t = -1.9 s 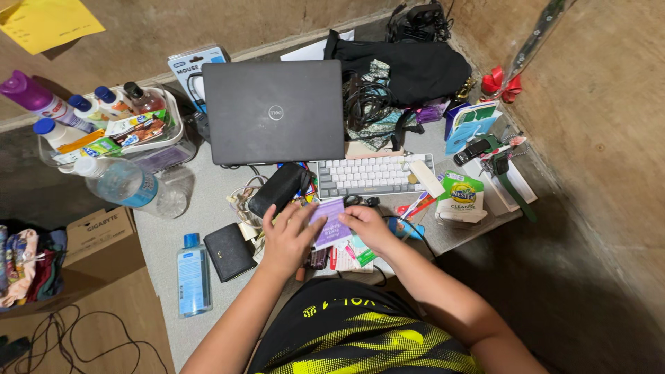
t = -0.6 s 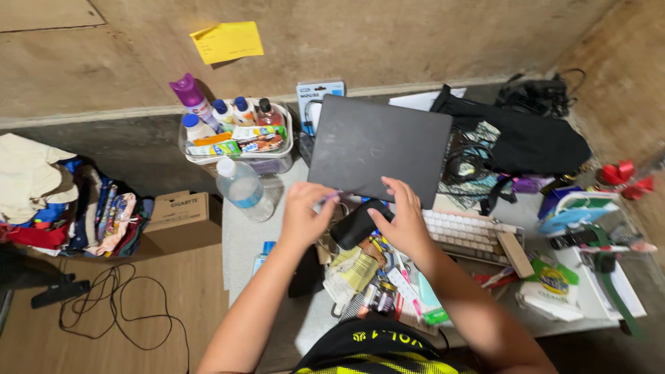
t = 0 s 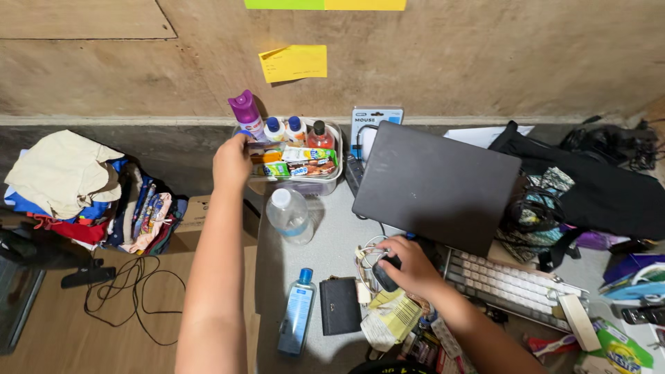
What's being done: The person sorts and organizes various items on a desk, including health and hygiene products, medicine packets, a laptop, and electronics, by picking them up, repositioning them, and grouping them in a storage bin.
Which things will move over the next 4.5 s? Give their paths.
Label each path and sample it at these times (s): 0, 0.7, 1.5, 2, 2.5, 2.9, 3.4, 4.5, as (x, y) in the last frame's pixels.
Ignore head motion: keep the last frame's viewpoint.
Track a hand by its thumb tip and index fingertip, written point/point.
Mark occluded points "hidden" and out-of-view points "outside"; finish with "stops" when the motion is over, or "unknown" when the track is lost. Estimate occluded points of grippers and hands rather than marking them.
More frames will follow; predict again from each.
purple packet: (325, 210) (268, 161) stops
black glasses case: (389, 270) (405, 266) (408, 278) (365, 264) (364, 256) stops
orange and green sachet: hidden hidden hidden (436, 294) (417, 284) (423, 273) (452, 274) (447, 319)
left hand: (245, 148)/(249, 141) (286, 221)/(273, 208) (397, 311)/(385, 269) (367, 297)/(345, 255) (382, 331)/(372, 293) (379, 329)/(372, 292) (386, 325)/(379, 291) (436, 323)/(434, 306)
right hand: (380, 265)/(378, 248) (401, 279)/(394, 266) (452, 340)/(453, 327) (450, 329)/(452, 316) (426, 289)/(407, 274) (437, 279)/(436, 265) (455, 272)/(452, 259) (442, 310)/(441, 299)

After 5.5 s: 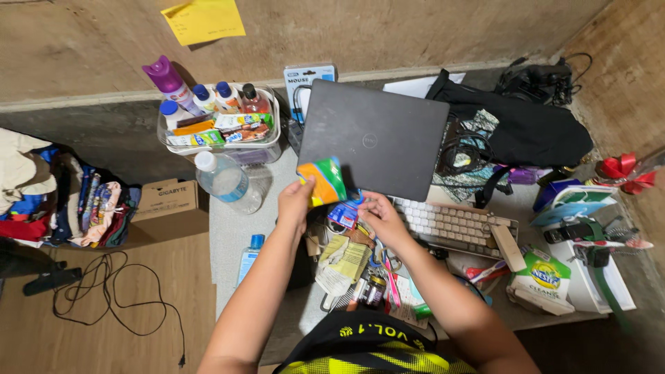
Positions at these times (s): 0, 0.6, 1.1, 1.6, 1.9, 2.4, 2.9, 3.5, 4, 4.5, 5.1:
orange and green sachet: (323, 181) (250, 112) (242, 116) stops
mint green power bank: (439, 291) (439, 291) (439, 291) (439, 291) (439, 291) (444, 275) (438, 291) (451, 286) (475, 291) (476, 296) (590, 298)
left hand: (312, 178)/(316, 180) (242, 114)/(246, 115) (347, 232)/(339, 246) (368, 271)/(373, 244) (383, 284)/(390, 261) (376, 282)/(380, 261) (405, 272)/(407, 259) (386, 262)/(385, 258) (381, 251)/(383, 245) (385, 249)/(391, 242) (404, 279)/(412, 266)
right hand: (359, 212)/(362, 195) (341, 224)/(338, 215) (389, 238)/(390, 224) (462, 273)/(464, 265) (418, 277)/(453, 253) (431, 270)/(437, 243) (448, 275)/(413, 247) (459, 271)/(423, 250) (486, 280)/(442, 251) (487, 290)/(450, 262) (607, 305)/(581, 277)

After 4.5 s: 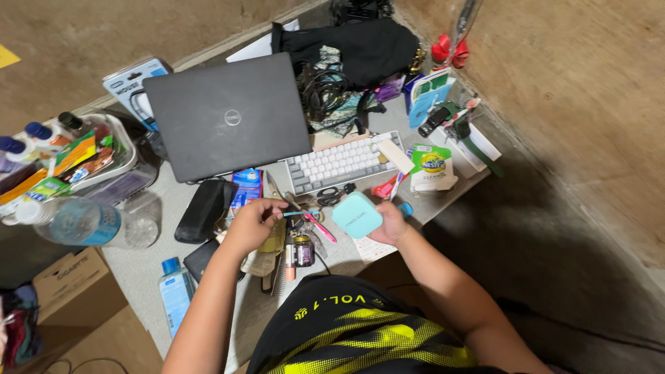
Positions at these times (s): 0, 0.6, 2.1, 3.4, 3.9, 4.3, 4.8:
mint green power bank: (356, 215) (448, 173) (473, 150) (467, 153) stops
red and white card: (372, 247) (372, 247) (372, 247) (337, 248) (338, 211) (349, 217) (349, 217)
small blue tube: (403, 210) (403, 210) (403, 210) (403, 210) (391, 217) (337, 235) (339, 239)
left hand: (280, 217)/(284, 207) (311, 234)/(314, 219) (319, 241)/(325, 226) (328, 250)/(328, 244) (321, 220)/(312, 192) (339, 249)/(335, 232) (270, 241)/(258, 225)
right hand: (378, 207)/(344, 199) (471, 172)/(448, 160) (444, 175)/(469, 155) (350, 233)/(342, 227) (402, 224)/(394, 207) (347, 245)/(338, 224) (349, 243)/(332, 226)

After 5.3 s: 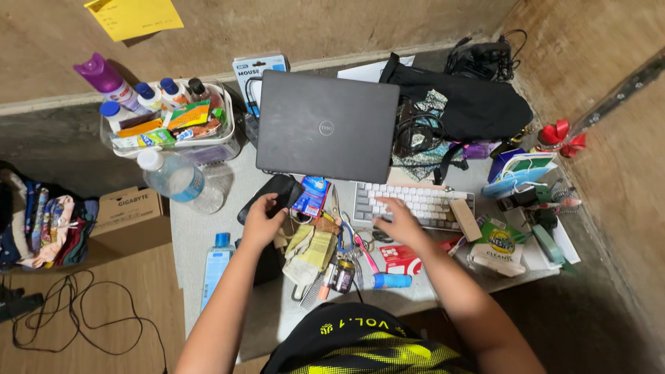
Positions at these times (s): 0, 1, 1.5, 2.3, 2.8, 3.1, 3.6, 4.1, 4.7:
black glasses case: (270, 197) (270, 197) (270, 197) (270, 197) (270, 197) (270, 197) (270, 197) (292, 198) (342, 212)
dark gray Dell laptop: (326, 127) (326, 122) (332, 115) (335, 118) (335, 115) (328, 115) (328, 115) (328, 115) (330, 109)
black USB hub: (251, 129) (251, 129) (251, 129) (250, 137) (240, 178) (292, 211) (365, 239) (394, 247) (402, 242)
left hand: (286, 211)/(275, 197) (283, 159)/(279, 156) (268, 142)/(266, 150) (269, 152)/(232, 139) (251, 209)/(224, 157) (291, 252)/(271, 196) (364, 253)/(354, 207) (285, 222)/(272, 188) (299, 165)/(288, 150)
right hand: (374, 221)/(376, 199) (384, 124)/(388, 137) (386, 108)/(390, 119) (385, 110)/(389, 122) (384, 117)/(396, 113) (375, 161)/(364, 152) (381, 213)/(390, 196) (399, 225)/(412, 201) (387, 155)/(400, 139)

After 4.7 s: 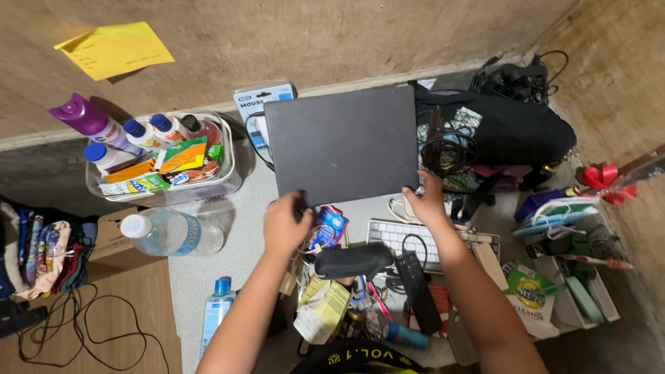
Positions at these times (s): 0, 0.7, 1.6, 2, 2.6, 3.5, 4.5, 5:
dark gray Dell laptop: (343, 144) (343, 148) (323, 150) (323, 147) (322, 148) (323, 148) (326, 145) (329, 140)
white plastic packet: hidden hidden hidden hidden hidden (249, 189) (402, 222) (460, 251)
left hand: (309, 211)/(297, 194) (294, 173)/(290, 171) (264, 170)/(275, 171) (250, 172)/(269, 173) (266, 184)/(277, 185) (244, 222)/(246, 210) (327, 257)/(334, 237) (271, 178)/(266, 178)
right hand: (405, 189)/(419, 172) (399, 149)/(397, 150) (385, 145)/(382, 144) (380, 168)/(404, 145) (377, 189)/(391, 166) (373, 190)/(384, 170) (425, 235)/(422, 217) (412, 188)/(423, 166)

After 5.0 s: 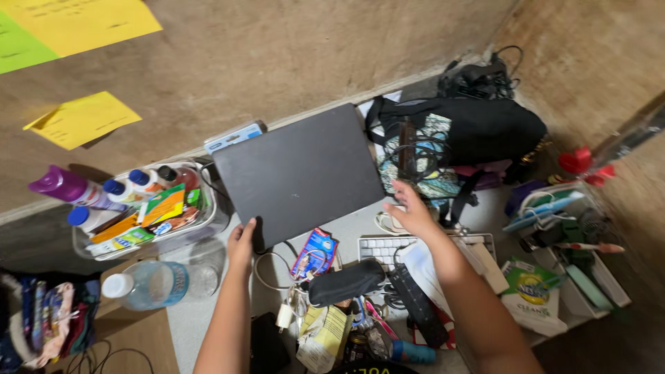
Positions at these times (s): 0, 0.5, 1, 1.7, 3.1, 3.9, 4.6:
small blue tube: (412, 352) (412, 352) (412, 352) (412, 352) (412, 352) (400, 333) (404, 352)
dark gray Dell laptop: (300, 176) (296, 179) (293, 182) (289, 181) (298, 197) stops
black USB hub: (418, 304) (418, 304) (418, 304) (418, 304) (418, 310) (423, 326) (423, 326)
blue and red toothpaste sachet: (315, 255) (315, 255) (315, 255) (315, 255) (335, 283) (357, 330) (355, 337)
left hand: (251, 222)/(247, 222) (255, 217)/(259, 218) (256, 222)/(252, 217) (254, 228)/(231, 227) (325, 301)/(322, 290) (349, 365)/(349, 335) (318, 337)/(298, 321)
right hand: (387, 208)/(394, 184) (355, 177)/(359, 177) (354, 185)/(356, 183) (357, 191)/(367, 182) (418, 317)/(418, 296) (412, 351)/(402, 343) outside/(402, 354)

